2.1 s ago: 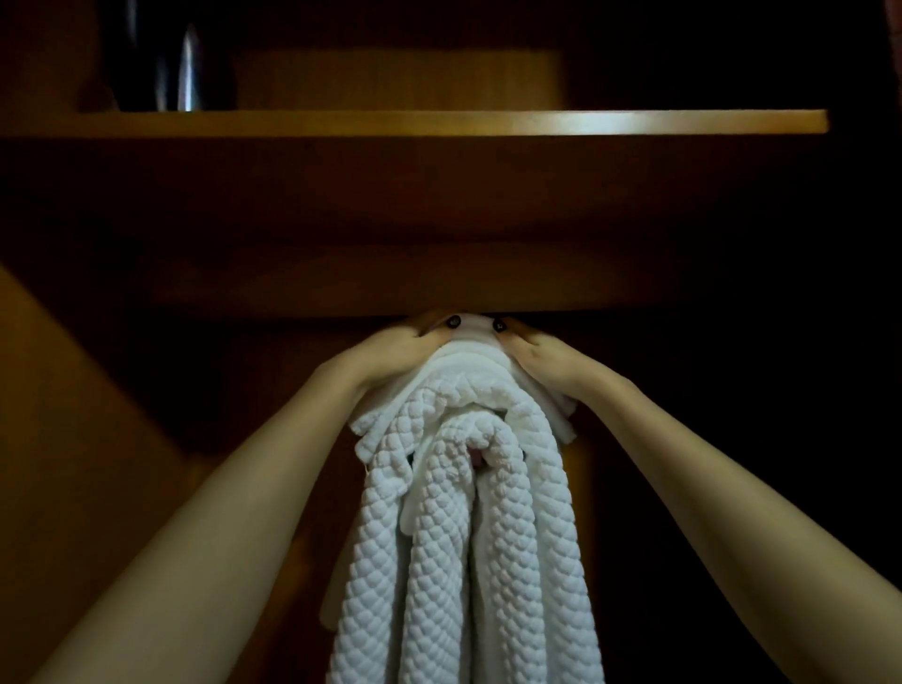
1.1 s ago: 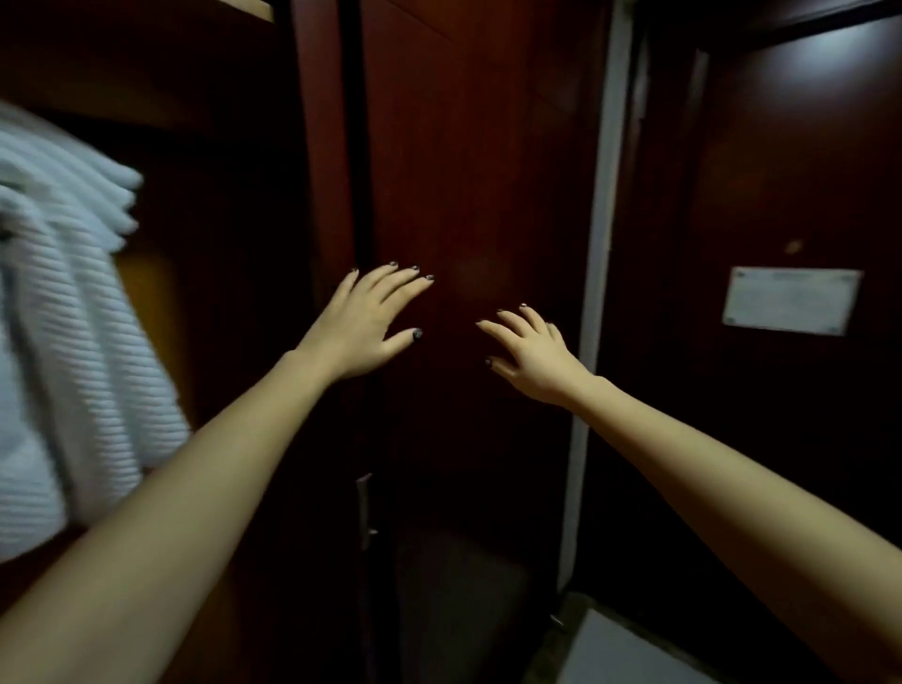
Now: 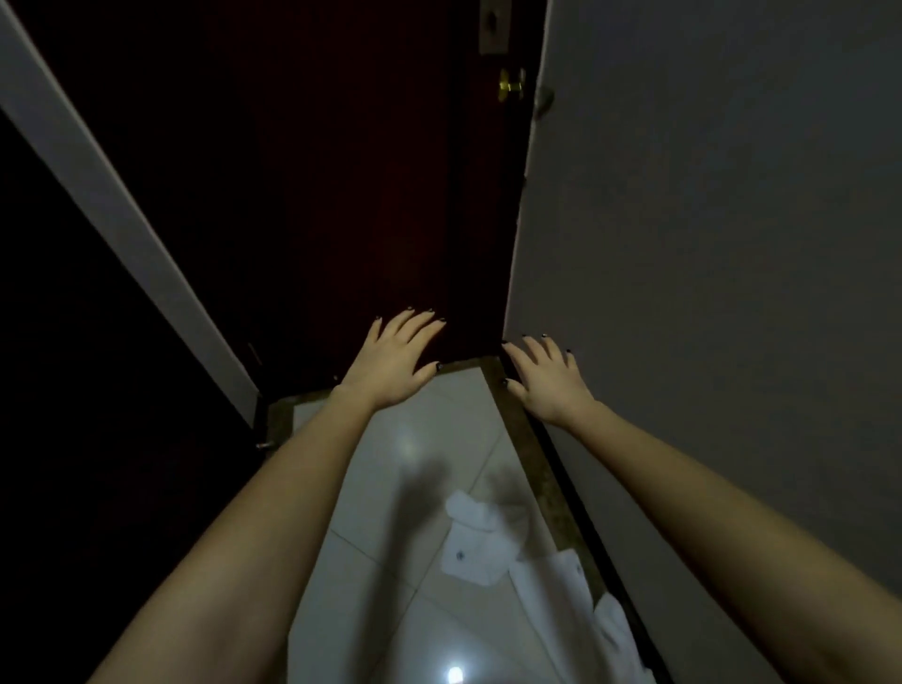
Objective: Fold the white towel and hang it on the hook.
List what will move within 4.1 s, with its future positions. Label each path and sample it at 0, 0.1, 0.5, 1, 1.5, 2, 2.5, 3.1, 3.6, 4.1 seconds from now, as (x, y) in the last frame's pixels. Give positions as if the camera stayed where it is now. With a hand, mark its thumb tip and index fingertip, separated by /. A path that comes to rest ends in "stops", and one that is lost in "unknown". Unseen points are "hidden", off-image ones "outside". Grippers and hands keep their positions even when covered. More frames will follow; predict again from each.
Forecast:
white towel with blue flower: (483, 537) (483, 537) (483, 537) (472, 542) (471, 551) (469, 550) (469, 473) (314, 185) outside hidden
left hand: (439, 360)/(439, 315) (451, 408)/(450, 370) (465, 500)/(465, 483) (453, 554)/(445, 543) (451, 563)/(446, 564) (445, 536)/(447, 529) (413, 443)/(416, 435) (233, 209)/(240, 202) outside unknown
right hand: (507, 376)/(508, 339) (509, 422)/(513, 390) (508, 519)/(513, 499) (485, 545)/(489, 525) (481, 563)/(490, 548) (490, 549)/(493, 544) (522, 445)/(521, 450) (487, 164)/(490, 174) outside unknown

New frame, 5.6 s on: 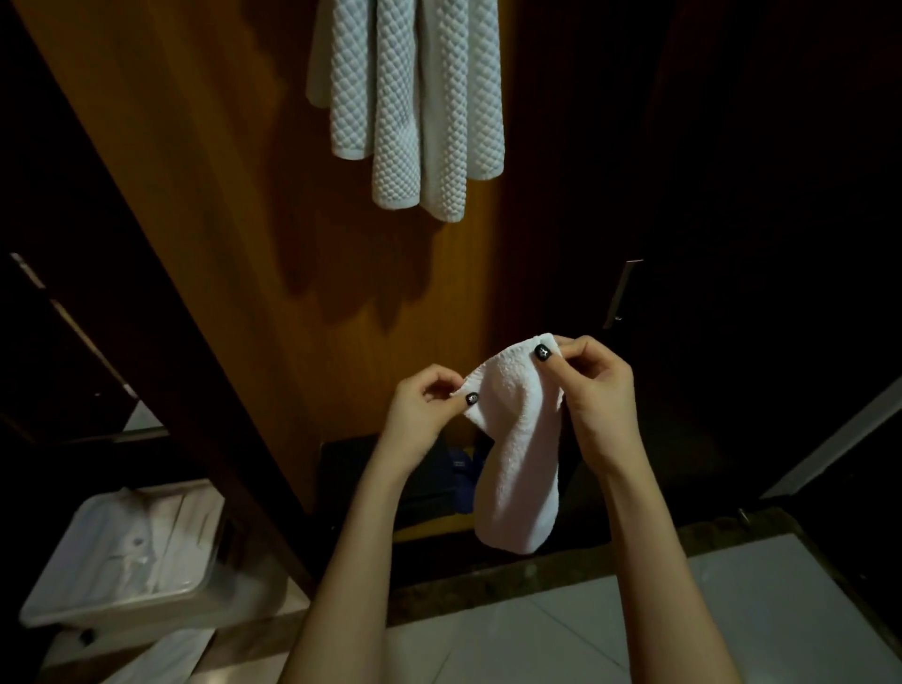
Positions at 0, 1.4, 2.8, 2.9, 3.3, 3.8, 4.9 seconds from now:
white towel with blue flower: (519, 440) (502, 461) (439, 444) (434, 450) (462, 431) (441, 318) (471, 280)
left hand: (472, 396)/(468, 390) (459, 401)/(460, 360) (411, 356)/(385, 362) (412, 350)/(388, 352) (425, 354)/(437, 322) (406, 233)/(414, 203) (421, 176)/(406, 128)
right hand: (538, 352)/(540, 365) (505, 389)/(492, 381) (443, 348)/(445, 354) (447, 348)/(448, 352) (464, 297)/(465, 306) (452, 351)/(455, 345) (521, 372)/(510, 382)

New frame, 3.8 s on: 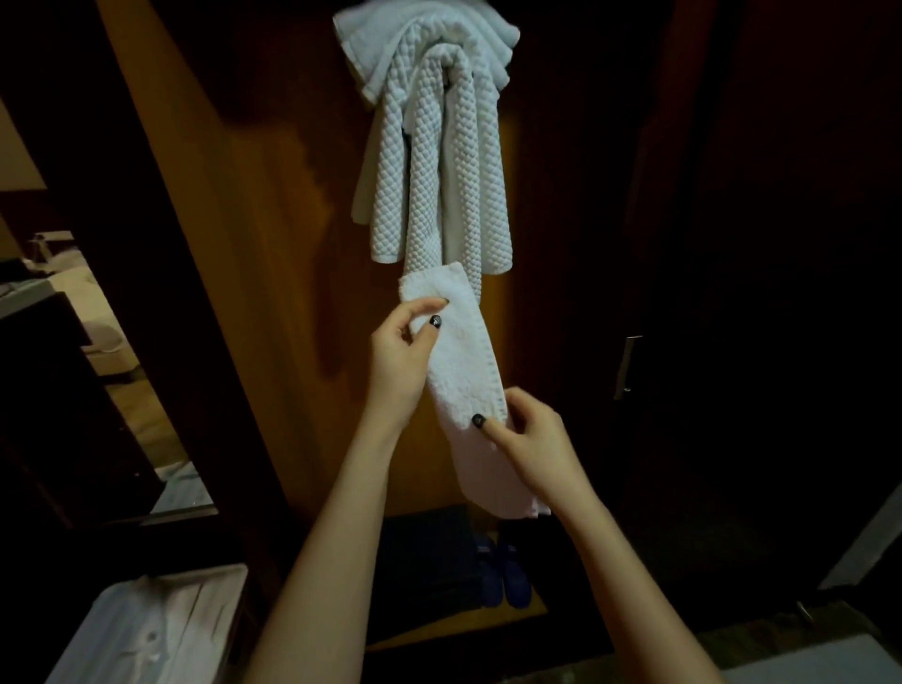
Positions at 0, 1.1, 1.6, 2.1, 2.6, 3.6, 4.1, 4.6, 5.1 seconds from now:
white towel with blue flower: (467, 386) (492, 356) (461, 351) (437, 334) (431, 307) (437, 1) (436, 6) (441, 5) (444, 6)
left hand: (437, 320)/(444, 298) (448, 278)/(436, 244) (429, 254)/(424, 223) (383, 273)/(366, 243) (363, 259)/(347, 229) (327, 14)/outside (337, 18)/(343, 4) (363, 63)/(374, 73) (412, 38)/(402, 15)
right hand: (476, 415)/(478, 410) (535, 431)/(527, 440) (504, 431)/(508, 452) (525, 382)/(533, 418) (523, 343)/(529, 349) (549, 11)/outside (523, 31)/(511, 14) (503, 69)/(488, 90) (472, 55)/(471, 25)

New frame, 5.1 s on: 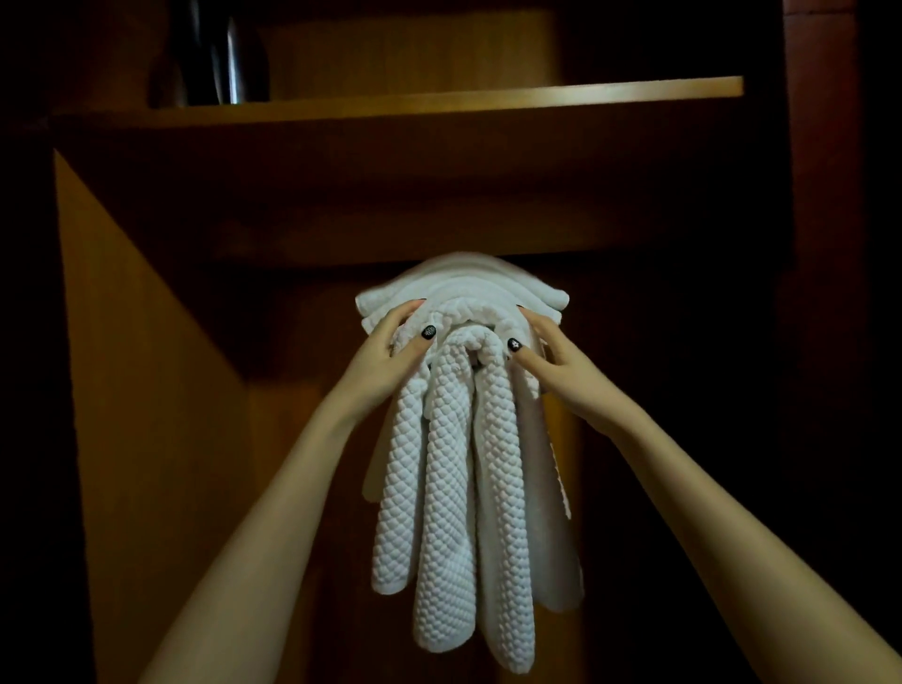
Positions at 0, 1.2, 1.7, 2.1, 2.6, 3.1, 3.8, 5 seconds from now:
left hand: (430, 325)/(424, 298) (394, 360)/(398, 354) (593, 523)/(595, 458) outside unknown
right hand: (507, 339)/(506, 305) (488, 339)/(515, 302) (693, 572)/(713, 485) unknown

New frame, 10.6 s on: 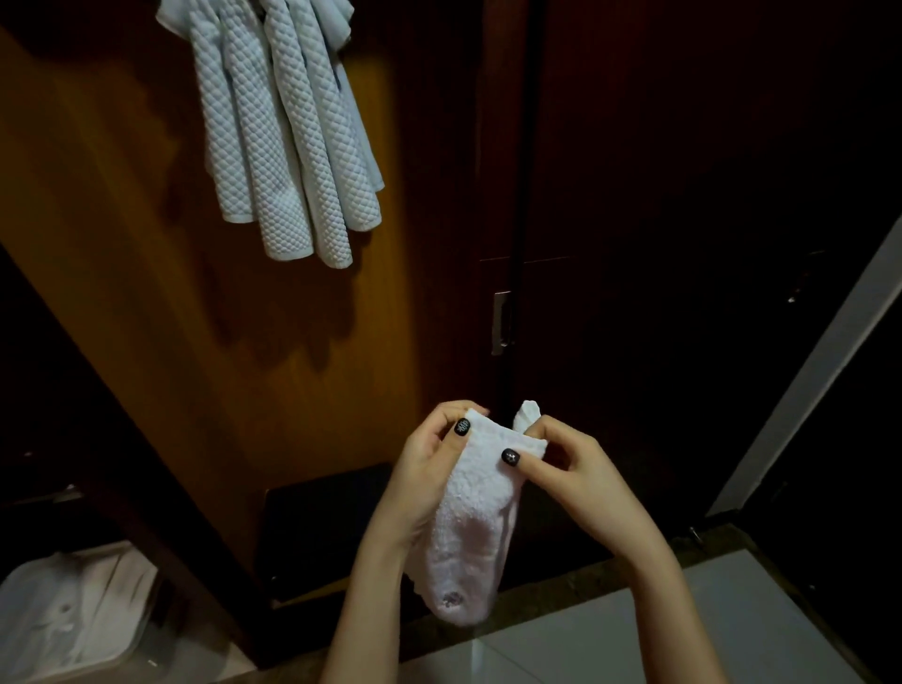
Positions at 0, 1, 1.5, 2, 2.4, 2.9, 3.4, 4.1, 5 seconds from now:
white towel with red flower: (472, 519) (511, 480) (540, 380) (534, 324) (545, 278) (568, 272) (572, 265) (586, 249) (509, 256)
left hand: (472, 416)/(489, 418) (513, 376)/(512, 382) (527, 409)/(515, 406) (509, 378)/(492, 390) (474, 339)/(477, 351) (478, 360)/(476, 363) (497, 356)/(497, 340) (535, 339)/(531, 349) (405, 298)/(423, 290)
right hand: (501, 452)/(520, 465) (534, 385)/(553, 396) (557, 297)/(571, 308) (566, 217)/(583, 231) (619, 165)/(637, 181) (651, 155)/(674, 171) (649, 145)/(669, 161) (655, 102)/(676, 111) (616, 192)/(606, 157)

